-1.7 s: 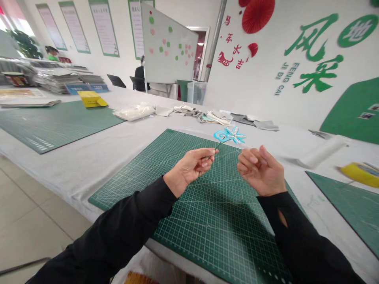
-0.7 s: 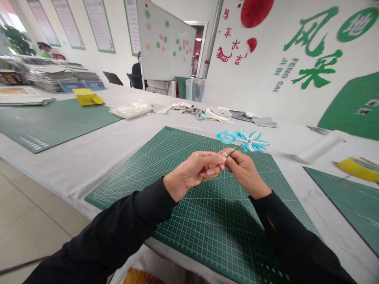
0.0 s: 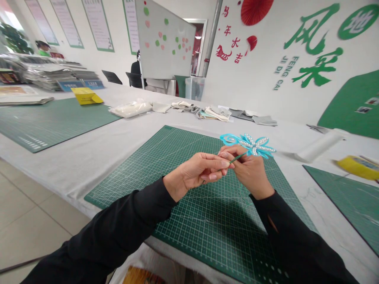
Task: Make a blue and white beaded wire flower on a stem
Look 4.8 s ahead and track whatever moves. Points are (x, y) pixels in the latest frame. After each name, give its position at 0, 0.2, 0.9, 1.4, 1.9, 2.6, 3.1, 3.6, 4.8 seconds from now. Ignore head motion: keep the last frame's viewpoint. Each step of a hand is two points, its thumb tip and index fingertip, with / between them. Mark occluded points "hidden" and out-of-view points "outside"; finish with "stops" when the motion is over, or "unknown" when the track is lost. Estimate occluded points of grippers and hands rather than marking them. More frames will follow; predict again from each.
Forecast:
blue and white beaded flower on green wire stem: (250, 148) (244, 142) (247, 147) (244, 143) (236, 134) (214, 119) (217, 111) (243, 77) (230, 111)
thin green thread: hidden hidden hidden hidden hidden hidden (242, 141) (285, 130) (270, 141)
left hand: (231, 165)/(225, 173) (231, 166)/(227, 173) (229, 162)/(228, 167) (227, 159)/(226, 162) (220, 151)/(218, 156) (213, 143)/(213, 146) (212, 134)/(211, 138) (232, 110)/(229, 116) (223, 130)/(225, 135)
right hand: (222, 153)/(221, 159) (221, 155)/(220, 159) (226, 151)/(226, 153) (236, 150)/(233, 148) (228, 151)/(229, 155) (233, 148)/(233, 153) (246, 145)/(246, 152) (302, 116)/(295, 127) (272, 124)/(266, 136)

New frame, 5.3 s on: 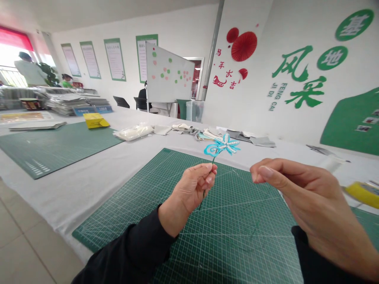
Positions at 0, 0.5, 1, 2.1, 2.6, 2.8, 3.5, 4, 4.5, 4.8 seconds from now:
blue and white beaded flower on green wire stem: (222, 147) (237, 139) (242, 146) (244, 147) (227, 145) (225, 144) (217, 141) (214, 139) (229, 143) (226, 141)
thin green thread: (256, 185) (278, 186) (270, 183) (269, 193) (266, 195) (265, 197) stops
left hand: (214, 165)/(216, 170) (223, 158)/(226, 163) (221, 163)/(225, 166) (222, 160)/(225, 165) (224, 159)/(223, 164) (223, 160)/(222, 164) (224, 162)/(222, 167) (226, 165)/(223, 168) (228, 167)/(224, 171) (228, 166)/(224, 171)
right hand: (257, 170)/(256, 181) (289, 168)/(286, 182) (273, 166)/(270, 174) (270, 176)/(269, 183) (265, 178)/(265, 184) (265, 178)/(265, 183) (266, 177)/(266, 183) (265, 176)/(267, 183) (265, 179)/(267, 186) (265, 177)/(266, 187)

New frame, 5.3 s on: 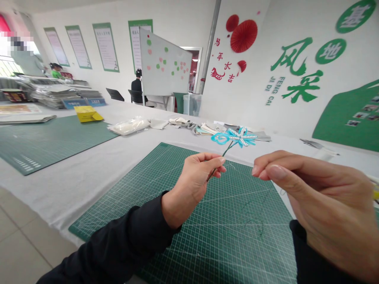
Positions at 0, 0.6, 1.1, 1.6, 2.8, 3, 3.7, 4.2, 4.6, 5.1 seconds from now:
blue and white beaded flower on green wire stem: (237, 138) (229, 133) (246, 143) (248, 145) (224, 140) (228, 139) (222, 134) (221, 133) (232, 137) (217, 130)

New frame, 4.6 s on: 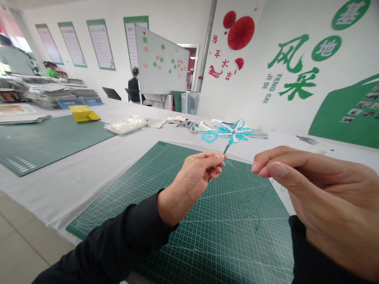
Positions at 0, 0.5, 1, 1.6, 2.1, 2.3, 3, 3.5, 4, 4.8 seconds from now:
blue and white beaded flower on green wire stem: (231, 134) (217, 128) (215, 128) (230, 132) (231, 133) (235, 136) (242, 147) (251, 171) (255, 199) (281, 215)
thin green thread: (262, 189) (263, 190) (262, 193) (255, 195) (253, 195) (253, 196) (256, 207) (282, 214) (302, 205) hidden
left hand: (227, 157)/(225, 160) (226, 155)/(226, 158) (224, 155)/(224, 159) (222, 155)/(221, 159) (222, 156)/(223, 157) (222, 156)/(223, 157) (221, 158)/(221, 157) (224, 167)/(226, 168) (229, 183)/(231, 184) (238, 185)/(242, 186)
right hand: (262, 166)/(264, 176) (265, 168)/(266, 180) (255, 169)/(256, 182) (245, 179)/(249, 187) (245, 177)/(246, 186) (245, 176)/(247, 186) (246, 179)/(248, 188) (276, 178)/(269, 177) (307, 160)/(310, 171) (240, 157)/(241, 163)

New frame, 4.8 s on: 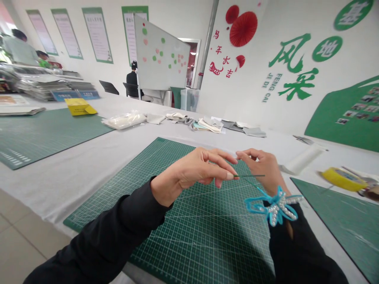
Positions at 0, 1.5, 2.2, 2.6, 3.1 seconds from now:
blue and white beaded flower on green wire stem: (274, 207) (243, 131) (257, 135) (261, 141) (276, 151)
left hand: (234, 178)/(238, 179) (219, 148)/(221, 147) (235, 162)/(230, 166) (247, 176)/(246, 180) (246, 176)/(247, 181)
right hand: (238, 153)/(237, 159) (227, 157)/(227, 157) (222, 153)/(222, 158) (221, 155)/(219, 161) (224, 156)/(224, 159)

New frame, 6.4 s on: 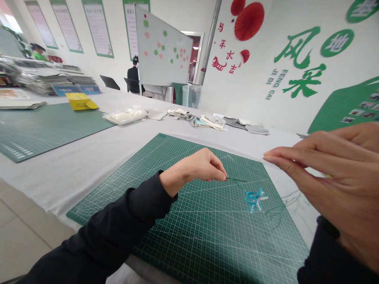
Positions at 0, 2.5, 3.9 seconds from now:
blue and white beaded flower on green wire stem: (253, 199) (240, 123) (234, 144)
thin green thread: (283, 202) hidden (260, 196)
left hand: (226, 179)/(227, 181) (219, 143)/(221, 146) (211, 149)/(213, 151)

